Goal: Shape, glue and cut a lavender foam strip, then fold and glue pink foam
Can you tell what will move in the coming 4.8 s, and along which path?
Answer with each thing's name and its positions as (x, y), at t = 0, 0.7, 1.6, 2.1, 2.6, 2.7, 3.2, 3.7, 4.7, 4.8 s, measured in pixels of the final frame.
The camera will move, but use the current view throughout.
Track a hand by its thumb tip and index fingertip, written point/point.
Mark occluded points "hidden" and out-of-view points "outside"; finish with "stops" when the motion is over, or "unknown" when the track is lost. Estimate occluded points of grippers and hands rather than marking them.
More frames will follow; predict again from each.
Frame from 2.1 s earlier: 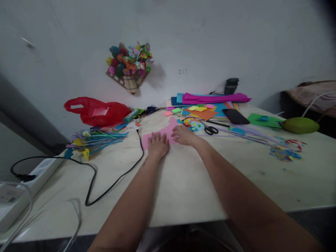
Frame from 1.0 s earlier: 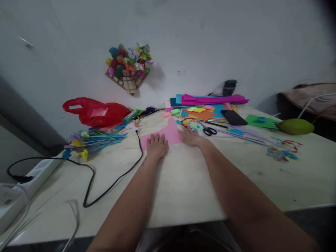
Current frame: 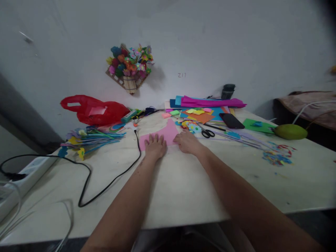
left hand: (165, 141)/(162, 135) (166, 140)/(163, 134) (167, 144)/(166, 143) stops

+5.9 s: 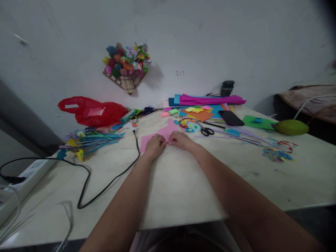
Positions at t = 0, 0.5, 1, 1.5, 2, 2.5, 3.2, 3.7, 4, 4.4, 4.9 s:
right hand: (169, 143)/(170, 143) (170, 143)/(171, 144) (170, 144)/(170, 144) (170, 144)/(171, 144) (173, 143)/(174, 144) (176, 142)/(178, 142) (178, 142)/(181, 142) (178, 142)/(183, 142) (179, 142)/(183, 140) (179, 142)/(186, 140) (179, 141)/(188, 139)

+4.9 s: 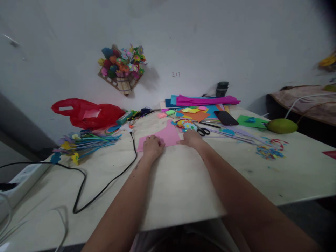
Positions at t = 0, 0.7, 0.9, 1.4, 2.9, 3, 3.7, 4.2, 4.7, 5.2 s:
pink foam sheet: (164, 137) (164, 136) (164, 136) (163, 137) (162, 137) (163, 137) (159, 139) (156, 138) (155, 139) (154, 139)
left hand: (163, 143)/(160, 145) (164, 143)/(160, 145) (164, 143)/(161, 145) (161, 141)/(158, 145) (158, 147)/(154, 143) (158, 147)/(154, 143) (149, 151)/(147, 150) (148, 150)/(145, 149) (143, 148)/(140, 150) (144, 152)/(141, 150)
right hand: (176, 142)/(185, 139) (178, 137)/(182, 139) (176, 134)/(176, 136) (169, 145)/(168, 144) (162, 145)/(169, 143) (162, 145)/(169, 143) (160, 145)/(167, 141) (155, 143)/(158, 141) (156, 145)/(157, 145) (153, 149)/(153, 147)

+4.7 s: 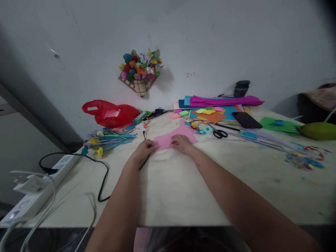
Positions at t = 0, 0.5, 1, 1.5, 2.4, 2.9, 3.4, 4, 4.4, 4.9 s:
left hand: (159, 147)/(155, 148) (159, 150)/(156, 149) (159, 150)/(156, 149) (159, 149)/(156, 149) (161, 146)/(159, 137) (165, 145)/(162, 137) (162, 145)/(160, 138) (162, 145)/(159, 138) unknown
right hand: (171, 145)/(171, 145) (168, 148)/(167, 147) (167, 148)/(168, 146) (166, 147)/(168, 147) (167, 145)/(168, 135) (167, 144)/(168, 136) (177, 138)/(176, 139) (171, 144)/(174, 137) (174, 143)/(177, 135) (185, 141)/(189, 132)

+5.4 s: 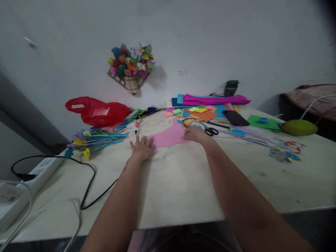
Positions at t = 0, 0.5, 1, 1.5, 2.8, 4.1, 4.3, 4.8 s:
left hand: (155, 144)/(152, 138) (155, 144)/(151, 138) (154, 144)/(151, 138) (154, 144)/(151, 138) (153, 139)/(154, 139) (155, 144)/(156, 143) (155, 143)/(156, 142) (161, 145)/(159, 144)
right hand: (183, 137)/(185, 137) (183, 141)/(186, 141) (190, 139)/(190, 138) (163, 141)/(165, 143) unknown

